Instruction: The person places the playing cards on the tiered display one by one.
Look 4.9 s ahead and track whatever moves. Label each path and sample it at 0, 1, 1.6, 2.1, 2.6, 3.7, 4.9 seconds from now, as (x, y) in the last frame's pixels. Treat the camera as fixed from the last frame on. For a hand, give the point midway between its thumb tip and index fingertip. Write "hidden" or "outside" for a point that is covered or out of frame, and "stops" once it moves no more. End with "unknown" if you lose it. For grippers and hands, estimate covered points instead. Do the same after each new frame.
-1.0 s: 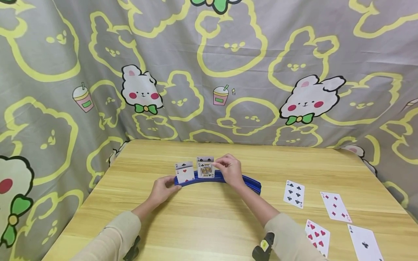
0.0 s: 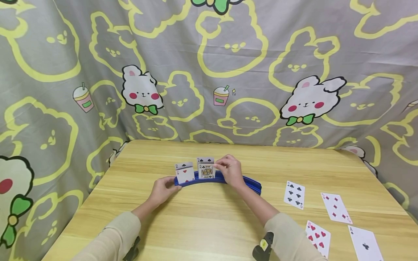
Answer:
right hand: (214, 166) (212, 166) (222, 163) (238, 166) (255, 173) (294, 180) (306, 190)

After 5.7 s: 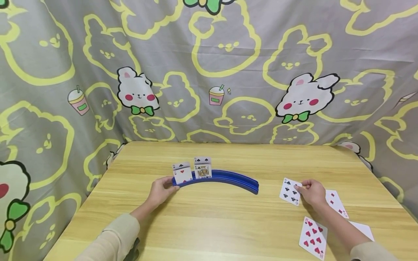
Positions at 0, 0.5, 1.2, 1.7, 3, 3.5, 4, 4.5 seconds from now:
six of clubs playing card: (291, 191) (290, 191) (290, 190) (287, 182) (261, 169) (243, 164) (230, 162) (227, 162)
right hand: (302, 189) (304, 188) (305, 181) (301, 175) (273, 162) (255, 157) (240, 156) (235, 156)

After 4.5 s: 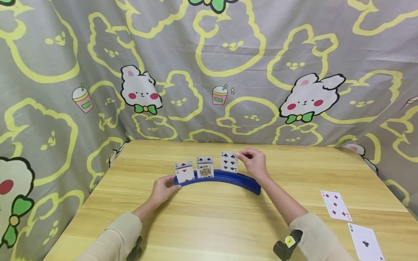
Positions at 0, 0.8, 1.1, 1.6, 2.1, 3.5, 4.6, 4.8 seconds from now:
right hand: (238, 156) (235, 158) (235, 159) (238, 159) (256, 158) (315, 204) (328, 234) (329, 234)

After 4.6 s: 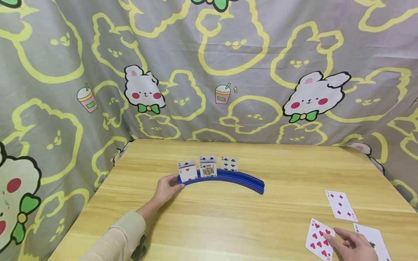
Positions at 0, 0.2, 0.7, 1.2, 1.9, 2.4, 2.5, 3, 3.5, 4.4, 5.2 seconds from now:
eight of hearts playing card: (320, 240) (320, 240) (320, 239) (319, 238) (311, 235) (314, 234) (314, 234) (313, 229) (310, 217) (288, 191) (261, 179)
right hand: (333, 234) (334, 234) (334, 234) (334, 234) (328, 229) (326, 231) (326, 232) (325, 223) (324, 210) (302, 188) (273, 175)

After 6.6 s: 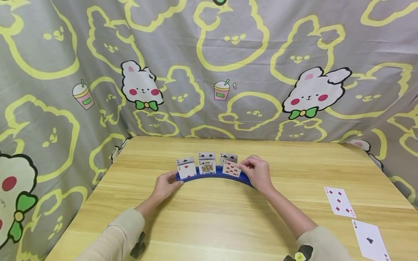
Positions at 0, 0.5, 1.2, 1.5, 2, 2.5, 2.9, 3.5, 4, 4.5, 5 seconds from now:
right hand: (239, 166) (237, 166) (235, 166) (235, 167) (234, 167) (234, 166) (246, 159) (277, 162) (299, 166) (321, 174) (336, 180)

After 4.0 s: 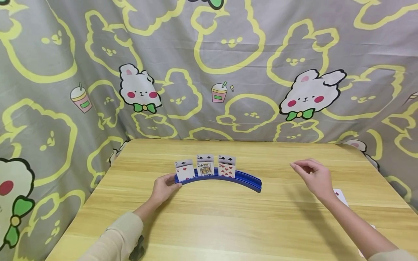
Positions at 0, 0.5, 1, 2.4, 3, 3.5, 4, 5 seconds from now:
five of diamonds playing card: (340, 196) (340, 196) (340, 196) (337, 203) (336, 202) (335, 202) (331, 199) (313, 188)
right hand: (296, 166) (318, 174) (332, 180) (342, 193) (343, 193) (344, 195) (343, 191) (329, 182)

